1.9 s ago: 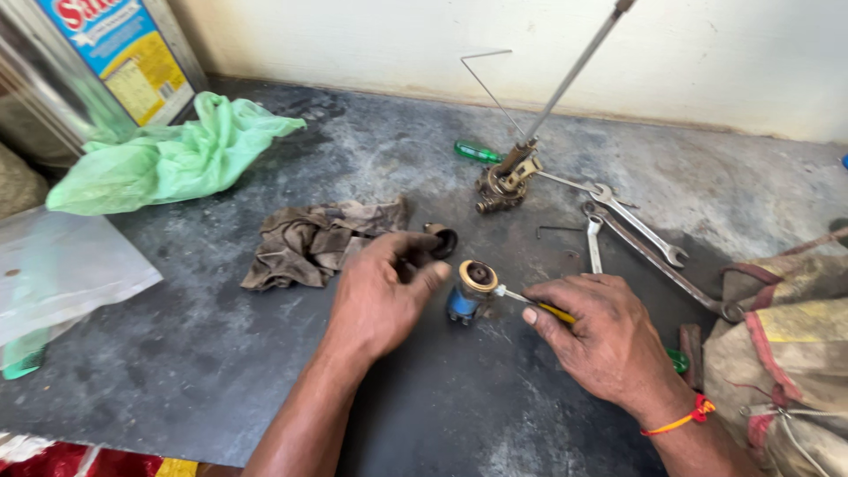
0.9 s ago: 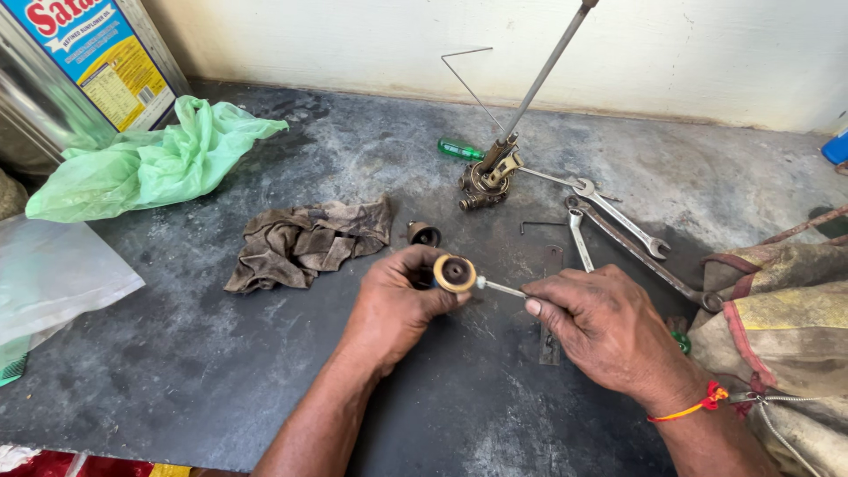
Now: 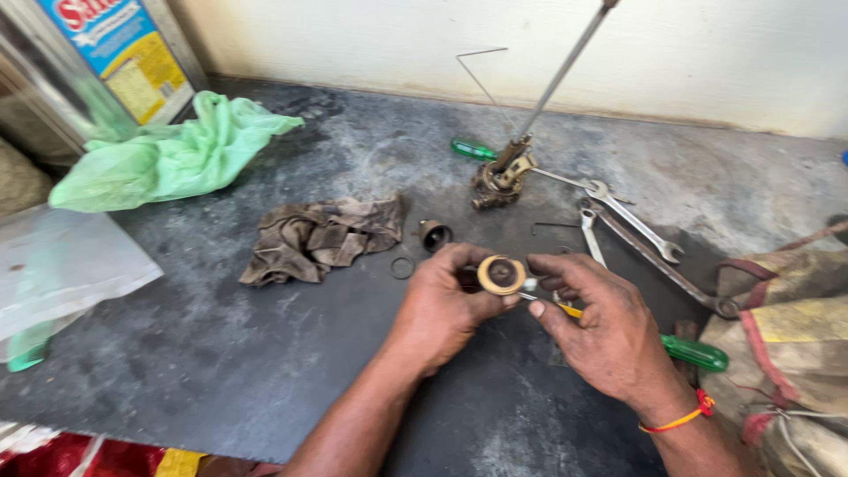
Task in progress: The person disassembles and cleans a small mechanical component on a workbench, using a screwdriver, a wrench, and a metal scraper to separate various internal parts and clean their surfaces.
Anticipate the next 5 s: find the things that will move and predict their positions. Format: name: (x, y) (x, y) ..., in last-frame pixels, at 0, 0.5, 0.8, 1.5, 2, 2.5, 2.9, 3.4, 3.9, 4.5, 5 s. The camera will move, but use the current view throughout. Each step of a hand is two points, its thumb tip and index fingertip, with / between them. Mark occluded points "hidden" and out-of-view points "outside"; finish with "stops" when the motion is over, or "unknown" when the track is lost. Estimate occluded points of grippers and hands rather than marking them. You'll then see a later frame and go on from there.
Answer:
blue cylindrical coil: (495, 282) (531, 282) (534, 283) hidden hidden hidden hidden (553, 301) (547, 303) (564, 279) (529, 282)
brass valve body: (502, 274) (525, 259) (531, 261) (525, 278) (520, 291) (544, 260) (543, 286) (538, 268) (529, 261) (551, 243) (527, 253)
dirty brown rag: (321, 238) (321, 238) (348, 223) (552, 264) (545, 254) (508, 283) (536, 303) (528, 305) (462, 295) (350, 226) (288, 231)
small yellow screwdriver: (567, 309) (583, 317) stops
left hand: (515, 298)/(504, 265) (475, 272)/(451, 235) (354, 245)/(340, 214) (522, 259)/(505, 226) (523, 255)/(524, 250) (495, 242)/(505, 231) (540, 253)/(542, 249) (514, 240)/(529, 250) (445, 245)/(466, 250) (341, 211)/(335, 209) (314, 242)/(253, 195)
right hand: (529, 313)/(532, 263) (528, 300)/(531, 259) (529, 302)/(537, 258) (517, 311)/(520, 269) (524, 316)/(531, 281) (541, 296)/(560, 256) (554, 307)/(563, 269) (565, 298)/(554, 262) (578, 284)/(543, 267) (590, 264)/(565, 258) (556, 276)/(531, 269)

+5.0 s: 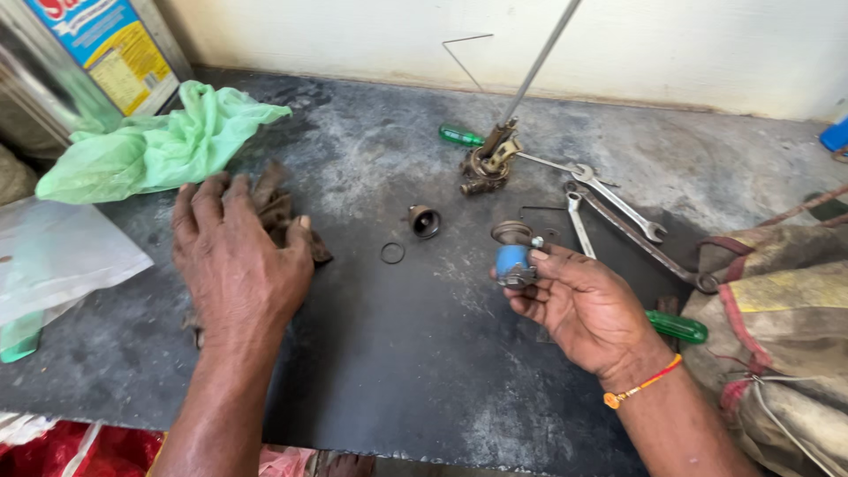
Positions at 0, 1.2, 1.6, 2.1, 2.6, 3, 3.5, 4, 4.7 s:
blue cylindrical coil: (514, 262) (477, 263) (487, 265) (494, 261) (500, 253) (507, 253) (511, 250) (517, 235) (520, 252)
dirty brown rag: (274, 219) (243, 255) stops
rusty ring spanner: (639, 238) (639, 238) (639, 238) (613, 228) (580, 244) (618, 274) hidden hidden hidden
short metal bolt: hidden (475, 248) (490, 258) (497, 253) (503, 243) (511, 242) (515, 241) (521, 228) (525, 246)
left hand: (300, 228)/(237, 182) (532, 265)/(499, 260) (535, 263)/(509, 245) (543, 266)/(514, 253) (545, 253)/(516, 256) (544, 255)/(506, 260) (556, 254)/(525, 250) (560, 243)/(520, 240) (559, 257)/(526, 253)
right hand: (540, 256)/(516, 250) (598, 245)/(616, 243) (578, 279)/(605, 278) (623, 250)/(636, 238) (586, 286)/(571, 269) (625, 315)/(610, 305) (645, 281)/(652, 263) (664, 311)/(665, 300) (617, 335)/(617, 321)

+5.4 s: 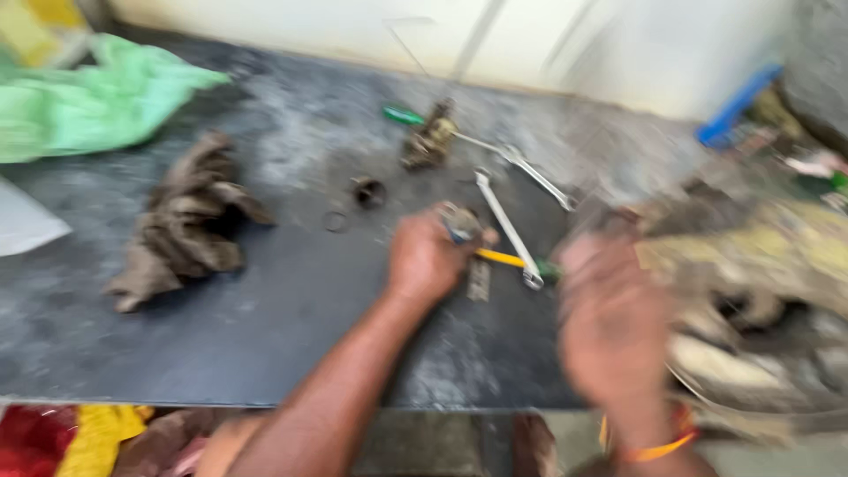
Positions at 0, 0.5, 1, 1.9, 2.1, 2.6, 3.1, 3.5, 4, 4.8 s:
blue cylindrical coil: (458, 229) (463, 233) (443, 234) (445, 239) (446, 242) (455, 248) (464, 269) (491, 291) (458, 248) (466, 255)
rusty ring spanner: (599, 225) (588, 232) (486, 288) stops
silver open-end wrench: (539, 178) (539, 178) (539, 178) (503, 282) (493, 300) (488, 277) (526, 268) (516, 224) (545, 251) (522, 242)
short metal bolt: hidden hidden (449, 227) (452, 234) (455, 236) (468, 242) (478, 266) (472, 255) (466, 241) hidden
left hand: (488, 246)/(459, 239) (481, 244)/(453, 240) (475, 230)/(449, 211) (464, 236)/(446, 206) (470, 234)/(453, 197) (473, 254)/(461, 209) (492, 282)/(502, 241) (488, 301)/(489, 273) (477, 258)/(474, 225) (473, 259)/(467, 223)
right hand: (557, 278)/(565, 272) (549, 266)/(542, 271) (515, 253)/(534, 268) (514, 293)/(496, 305) (500, 303)/(481, 315) (481, 300)/(455, 308) (550, 264)/(553, 249) (501, 211)/(510, 180) (555, 269)/(557, 255) (483, 241)/(492, 240)

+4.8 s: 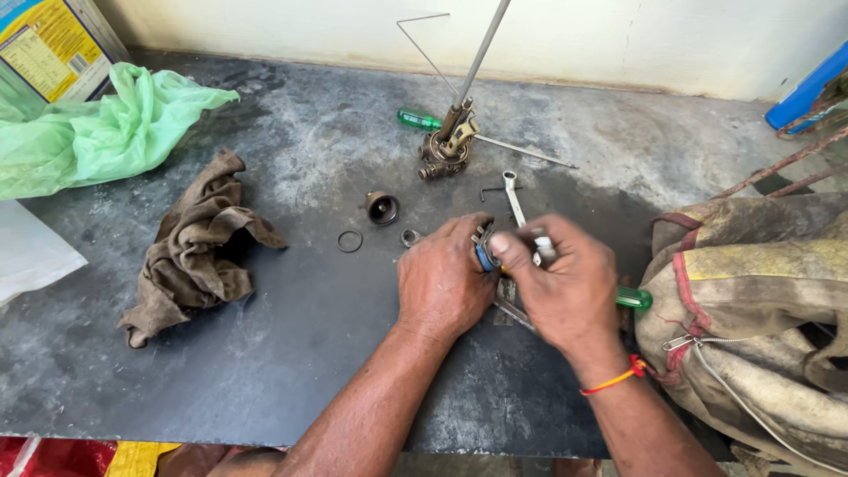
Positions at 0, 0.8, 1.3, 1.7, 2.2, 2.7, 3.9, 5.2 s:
blue cylindrical coil: (484, 256) (478, 254) (471, 247) (434, 260) (416, 261) (387, 250) (421, 257) (424, 254)
silver open-end wrench: (541, 249) (534, 250) (520, 252) (476, 265) (459, 263) (512, 275) (588, 253) (588, 253)
short metal bolt: hidden hidden hidden hidden (428, 250) (397, 242) (442, 255) hidden
left hand: (491, 260)/(483, 219) (489, 256)/(480, 215) (484, 249)/(473, 211) (447, 269)/(435, 226) (430, 276)/(410, 221) (414, 260)/(385, 212) (430, 280)/(417, 236) (433, 282)/(421, 244)
right hand: (500, 242)/(511, 240) (492, 243)/(507, 245) (486, 244)/(489, 232) (456, 259)/(453, 240) (437, 263)/(437, 247) (420, 290)/(456, 253) (443, 252)/(442, 242) (453, 253)/(450, 239)

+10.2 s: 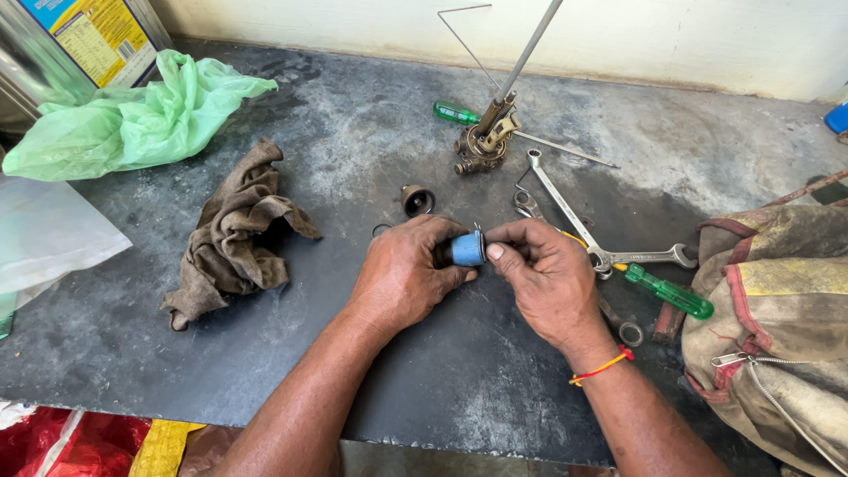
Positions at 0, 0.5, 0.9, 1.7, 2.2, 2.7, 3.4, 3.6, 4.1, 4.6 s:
blue cylindrical coil: (466, 249) (461, 244) (458, 240) (483, 260) (534, 230) (536, 225) (539, 228) (539, 225) (542, 225) (565, 206)
brass valve body: (443, 253) (436, 248) (432, 245) (445, 257) (430, 237) (432, 251) (399, 228) (409, 227) (430, 251) (420, 250)
short metal bolt: (494, 248) (494, 248) (518, 241) (513, 246) stops
left hand: (474, 278)/(466, 239) (468, 274)/(459, 232) (467, 270)/(456, 224) (454, 284)/(460, 235) (445, 258)/(451, 218) (420, 251)/(432, 229) (385, 241)/(398, 208) (417, 251)/(415, 229) (437, 269)/(436, 247) (429, 249)/(420, 226)
right hand: (493, 250)/(490, 242) (500, 262)/(497, 235) (522, 251)/(515, 225) (480, 285)/(480, 240) (529, 251)/(535, 209) (529, 249)/(533, 206) (536, 246)/(538, 200) (538, 246)/(537, 199) (537, 243)/(552, 190) (566, 230)/(578, 184)

